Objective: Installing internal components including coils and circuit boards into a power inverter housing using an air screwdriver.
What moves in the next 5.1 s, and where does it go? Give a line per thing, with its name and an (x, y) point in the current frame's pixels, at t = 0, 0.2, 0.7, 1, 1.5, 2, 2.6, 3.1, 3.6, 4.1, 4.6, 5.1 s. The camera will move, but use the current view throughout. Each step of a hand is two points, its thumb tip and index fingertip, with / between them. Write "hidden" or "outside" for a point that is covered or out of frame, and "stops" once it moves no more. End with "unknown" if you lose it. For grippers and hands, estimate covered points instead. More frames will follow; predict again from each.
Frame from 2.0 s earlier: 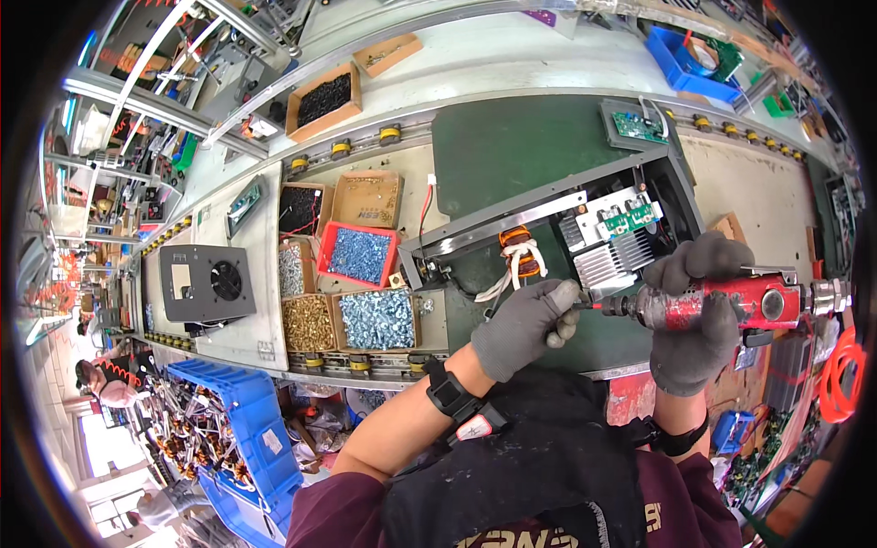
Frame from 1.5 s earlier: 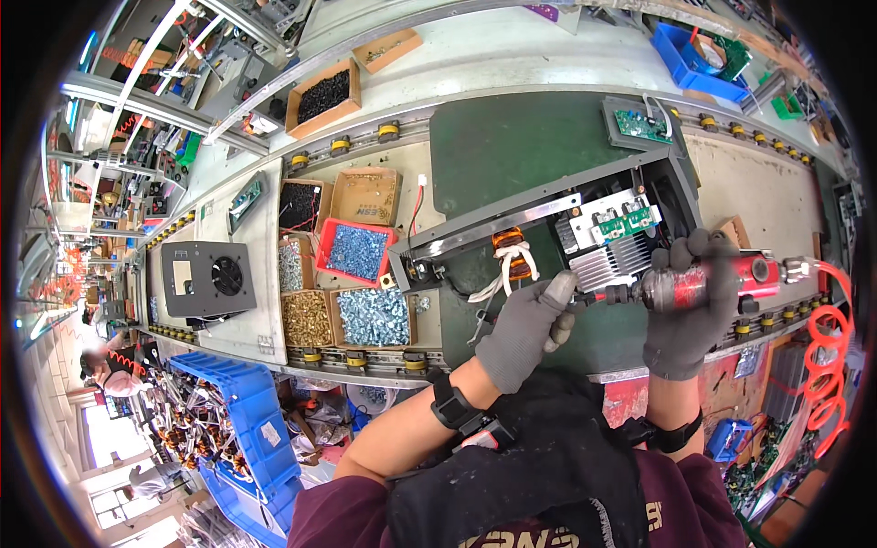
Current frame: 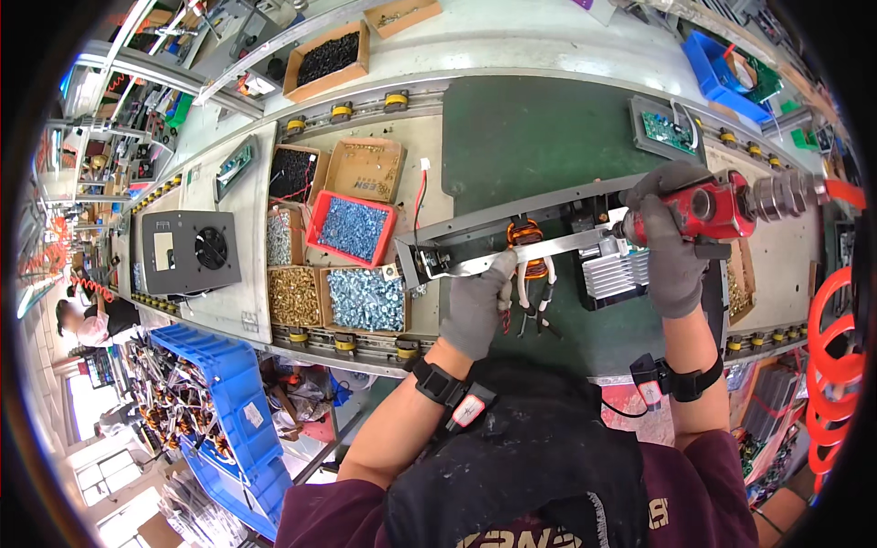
red air screwdriver: (706, 210) (707, 221) (720, 349) (722, 386) (733, 379) (723, 351) (754, 292) (750, 250) (774, 272) (753, 387) (756, 414) (756, 408)
left hand: (505, 256)/(511, 277) (509, 287)/(522, 288) (553, 288)/(566, 308) (570, 303)/(574, 335) (536, 302)/(545, 296) (564, 328)/(572, 310) (614, 294)/(599, 279) (600, 292)/(612, 277) (621, 282)/(631, 264) (611, 291)/(620, 304) (619, 317)/(627, 331) (604, 329)/(602, 316)
right hand: (649, 202)/(660, 176) (645, 212)/(660, 187) (712, 360)/(720, 283) (699, 388)/(716, 323) (730, 378)/(734, 327) (707, 346)/(712, 315) (722, 264)/(751, 237) (709, 236)/(726, 202) (748, 263)/(762, 225) (751, 405)/(765, 334) (746, 419)/(767, 354) (759, 405)/(767, 355)

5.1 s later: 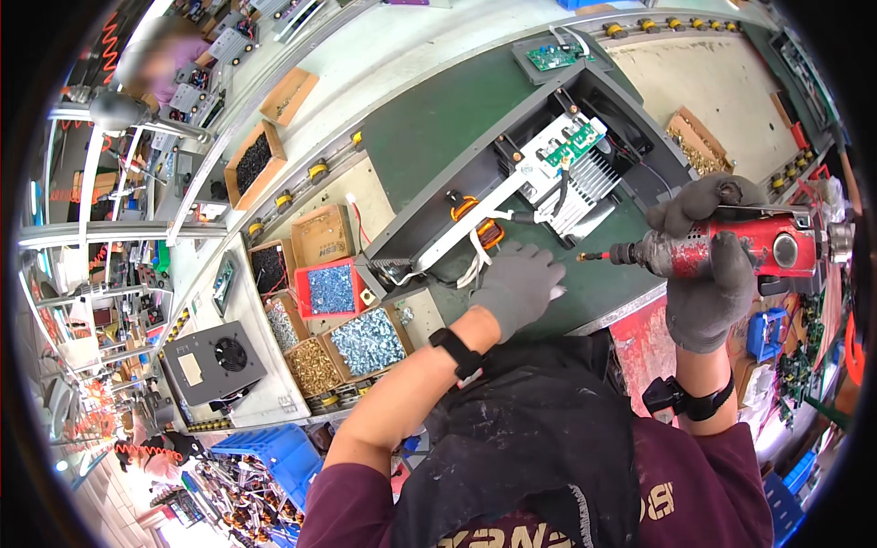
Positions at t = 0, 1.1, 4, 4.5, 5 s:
red air screwdriver: (733, 251) (740, 191) (566, 136) (526, 200) (538, 161)
left hand: (554, 267)/(550, 257) (557, 228)/(566, 212) (282, 308)/(287, 306) (321, 292)/(316, 283) (335, 221)/(332, 218)
right hand: (727, 244)/(711, 185) (695, 179)/(695, 140) (570, 95)/(584, 73) (494, 218)/(544, 171) (502, 164)/(558, 115)

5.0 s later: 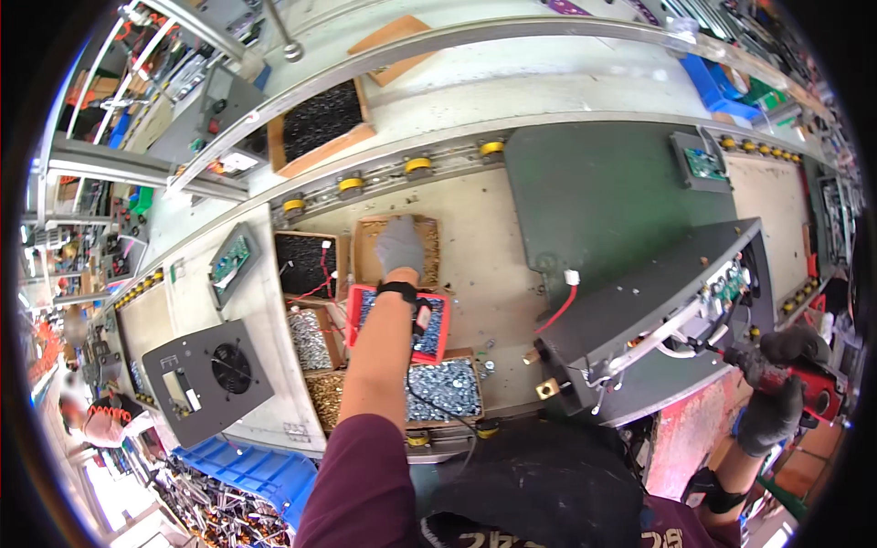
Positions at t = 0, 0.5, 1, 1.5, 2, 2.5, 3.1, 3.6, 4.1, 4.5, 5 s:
red air screwdriver: (795, 381) (737, 506) outside (745, 540) (746, 527) (784, 483) (793, 456) (762, 410) (726, 404) (721, 383) (737, 446)
red and black wire with white connector: (559, 310) (559, 310) (559, 310) (559, 310) (559, 310) (541, 314) (571, 415) (534, 422) (531, 421) (569, 392) (621, 399)
left hand: (410, 231)/(405, 225) (579, 383)/(584, 394) (615, 420)/(610, 425) (613, 379)/(621, 401) (609, 371)/(623, 386) (535, 299)/(535, 290) (627, 427)/(627, 408) (624, 391)/(626, 387) (624, 376)/(630, 378) (625, 374)/(628, 373) (613, 419)/(598, 384)
right hand: (792, 384)/(799, 342) (742, 531)/(770, 475) outside/(760, 519) outside/(763, 507) outside/(768, 496) (786, 505)/(803, 449) (794, 468)/(818, 418) (751, 421)/(765, 364) (685, 405)/(710, 367) (678, 391)/(697, 370) (716, 436)/(738, 412)

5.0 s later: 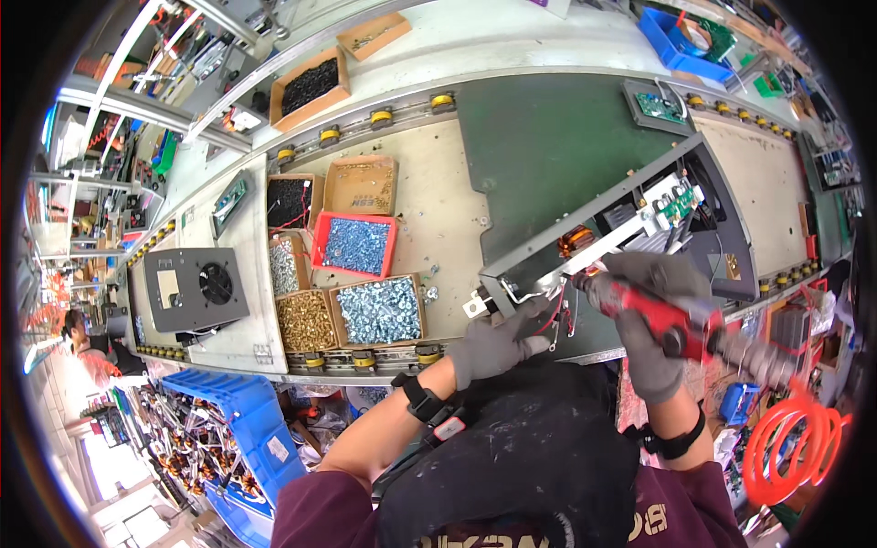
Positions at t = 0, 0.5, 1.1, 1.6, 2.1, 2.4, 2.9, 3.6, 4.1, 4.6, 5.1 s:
red air screwdriver: (660, 315) (692, 364) hidden hidden hidden hidden hidden hidden hidden hidden hidden
dark grey inverter housing: (623, 233) (623, 233) (623, 233) (623, 233) (624, 228) (597, 227) (597, 235) (614, 226) (595, 229) (621, 216) (576, 185)
silver air wrench with long socket: hidden hidden outside outside (747, 54) (692, 166) (670, 177) (695, 66) hidden hidden hidden
red and black wire with white connector: (551, 315) (530, 258) (510, 271) (512, 264) (516, 256) (518, 251) (518, 251) hidden hidden hidden hidden
left hand: (543, 337)/(531, 303) (528, 282)/(524, 260) (469, 296)/(477, 280) (437, 275)/(442, 258) (494, 275)/(448, 201) (505, 262)/(457, 190) (487, 257)/(461, 199) (492, 256)/(467, 209) (507, 253)/(480, 202) (490, 248)/(468, 206) (432, 201)/(380, 151)
right hand: (621, 296)/(641, 256) (669, 369)/(690, 348) (549, 231)/(543, 220) outside unknown

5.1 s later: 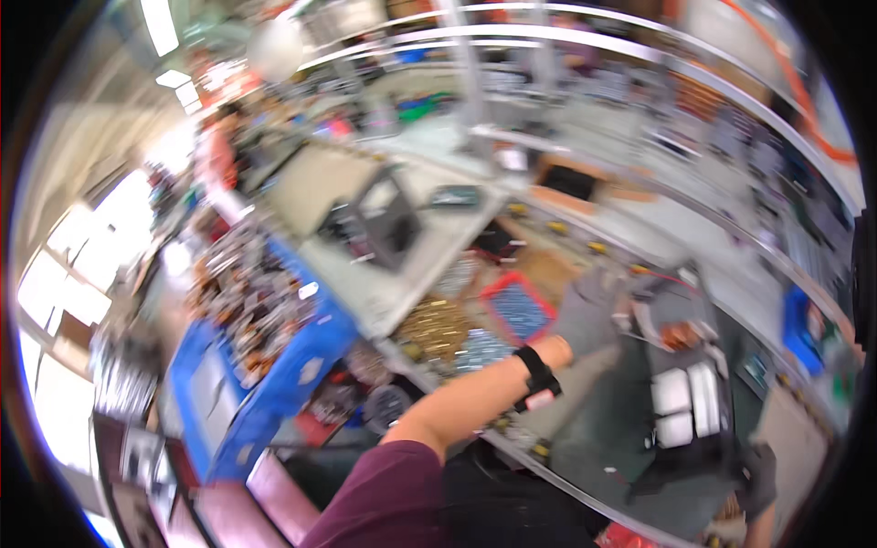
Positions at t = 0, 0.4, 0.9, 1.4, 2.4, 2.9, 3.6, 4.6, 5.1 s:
dark grey inverter housing: (682, 377) hidden hidden hidden (642, 470) stops
metal panel with green circuit board: hidden (146, 488) (145, 494) (139, 506) (235, 456) (666, 318) (779, 325) (782, 328) (767, 335)
left hand: (614, 325)/(613, 275) (332, 466)/(326, 460) (180, 484)/(179, 487) (172, 516)/(166, 513) (174, 403)/(196, 365) (543, 318)/(561, 296) (656, 324)/(661, 310) (658, 347)/(662, 335) (660, 356)/(663, 343)
right hand: (734, 470)/(739, 461) (444, 459)/(443, 444) (373, 496)/(379, 481) (337, 482)/(335, 470) (368, 502)/(373, 485) (764, 464)/(768, 461) (698, 427)/(692, 417) (723, 432)/(721, 421) (710, 441)/(711, 431)

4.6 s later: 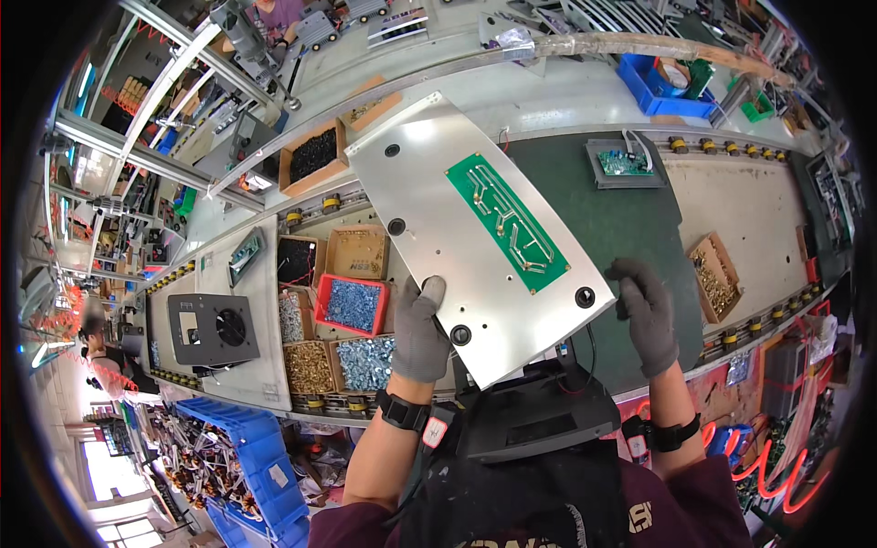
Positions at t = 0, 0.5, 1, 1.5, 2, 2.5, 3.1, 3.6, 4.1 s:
red air screwdriver: hidden hidden hidden hidden hidden hidden hidden (620, 468) (649, 452)
metal panel with green circuit board: (473, 240) (488, 247) (494, 275) (499, 284) (505, 287) (532, 270) (525, 284) (492, 291) (505, 300)
left hand: (441, 282)/(449, 255) (454, 287)/(458, 261) (457, 316)/(459, 298) (474, 315)/(463, 306) (479, 338)/(458, 323) (326, 377)/(324, 368) (311, 357)/(320, 351) (495, 399)/(509, 400) (482, 378)/(516, 378)
right hand: (625, 288)/(616, 273) (616, 305)/(611, 292) (670, 289)/(667, 288) (562, 291)/(557, 283) (577, 306)/(569, 282) (582, 308)/(583, 278) (582, 310)/(584, 285) (570, 317)/(579, 292) (636, 477)/(632, 466)

